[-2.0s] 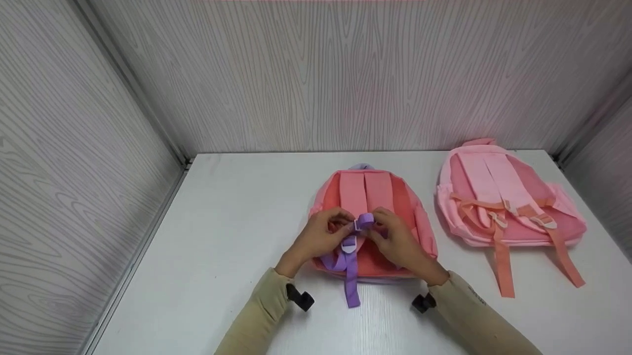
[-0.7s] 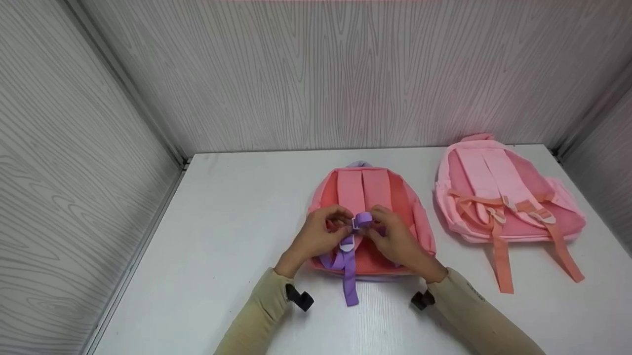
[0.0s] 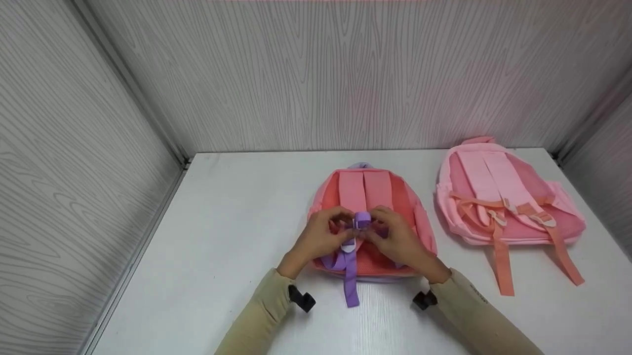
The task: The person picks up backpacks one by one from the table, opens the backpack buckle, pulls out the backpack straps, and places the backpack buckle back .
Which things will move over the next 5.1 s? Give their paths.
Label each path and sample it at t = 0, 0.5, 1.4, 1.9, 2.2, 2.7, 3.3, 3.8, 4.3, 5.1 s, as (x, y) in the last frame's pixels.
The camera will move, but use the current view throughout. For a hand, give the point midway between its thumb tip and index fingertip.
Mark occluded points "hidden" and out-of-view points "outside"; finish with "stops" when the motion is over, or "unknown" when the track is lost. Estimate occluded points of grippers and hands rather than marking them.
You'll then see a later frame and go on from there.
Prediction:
left hand: (353, 221) (355, 221) (354, 222) (354, 222) (355, 223) (355, 224) (355, 223) (353, 222) (357, 222) (367, 222)
right hand: (354, 223) (358, 216) (361, 213) (364, 213) (371, 214) (389, 208) (408, 209) stops

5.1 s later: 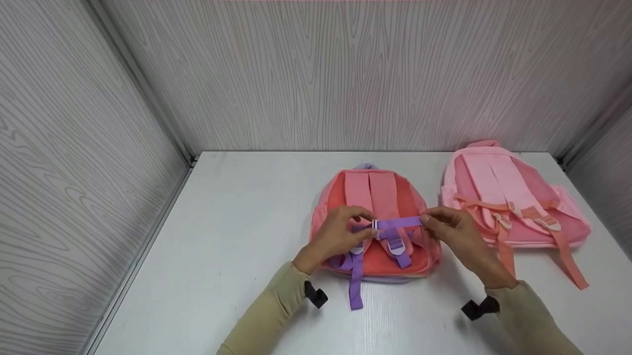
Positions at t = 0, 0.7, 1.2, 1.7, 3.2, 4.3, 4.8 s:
left hand: (372, 222) (384, 222) (395, 223) (404, 223) (428, 226) (425, 231) (405, 228)
right hand: (416, 212) (421, 213) (423, 215) (428, 217) (433, 220) (432, 226) (437, 226)

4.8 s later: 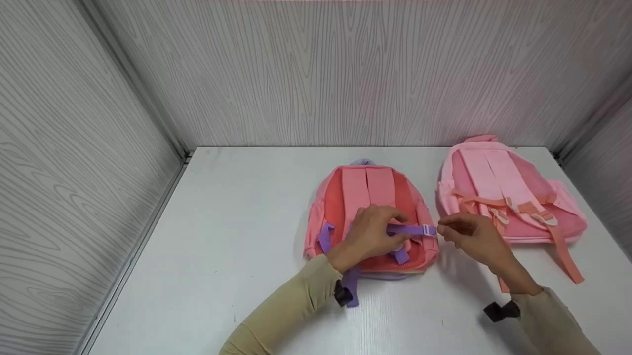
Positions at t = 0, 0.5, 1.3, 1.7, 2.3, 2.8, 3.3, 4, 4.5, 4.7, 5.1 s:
coral backpack with purple straps: (371, 219) (372, 220) (372, 220) (371, 219) (343, 220) (319, 217) (296, 212) (268, 203) (249, 200) (243, 198) (235, 197)
left hand: (403, 224) (355, 212) (310, 222) (309, 228) (283, 231) (261, 231) (235, 223) (205, 215) (184, 213) (179, 211) (169, 209)
right hand: (434, 222) (434, 228) (429, 236) (425, 236) (393, 236) (368, 232) (345, 228) (314, 216) (293, 210) (287, 208) (278, 208)

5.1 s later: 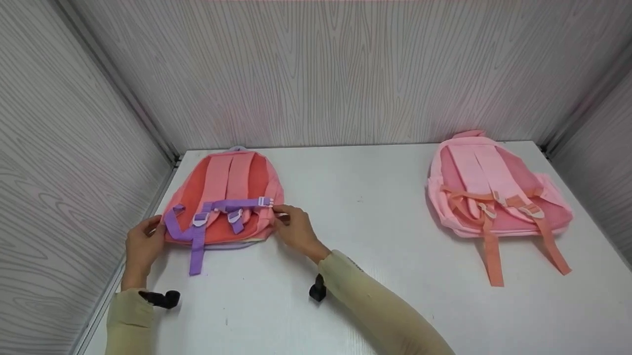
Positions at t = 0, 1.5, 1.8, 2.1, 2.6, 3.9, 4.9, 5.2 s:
left hand: (158, 214) (253, 201) (284, 198) (301, 195) (335, 187) (419, 197) (443, 208) (440, 210)
right hand: (267, 209) (334, 204) (353, 201) (373, 191) (428, 171) (547, 174) (550, 195) (548, 196)

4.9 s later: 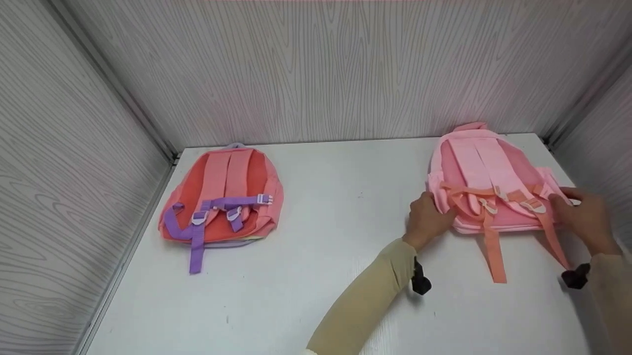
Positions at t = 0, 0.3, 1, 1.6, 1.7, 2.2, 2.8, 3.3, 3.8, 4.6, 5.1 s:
pink backpack with orange straps: (495, 182) (492, 184) (473, 185) (453, 186) (450, 186) (431, 189) (408, 195) (391, 200) (376, 206) (365, 212) (365, 211)
left hand: (444, 202) (441, 205) (425, 207) (408, 209) (405, 209) (384, 214) (358, 218) (339, 221) (321, 226) (303, 227) (309, 212)
right hand: (552, 188) (550, 189) (526, 190) (507, 190) (504, 190) (482, 194) (462, 200) (445, 207) (430, 217) (418, 222) (411, 207)

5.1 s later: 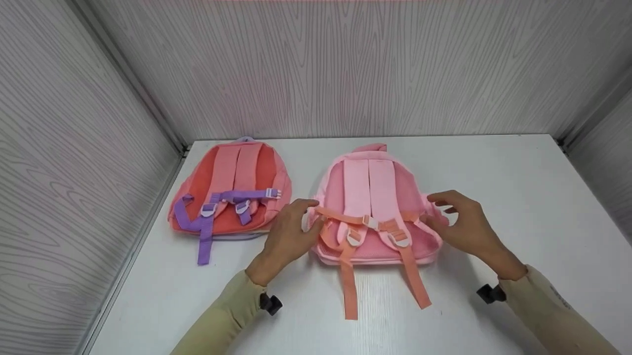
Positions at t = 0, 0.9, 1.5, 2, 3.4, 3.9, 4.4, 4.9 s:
left hand: (318, 208) (360, 209) stops
right hand: (420, 205) (378, 215) (368, 222) (370, 219) (369, 211) stops

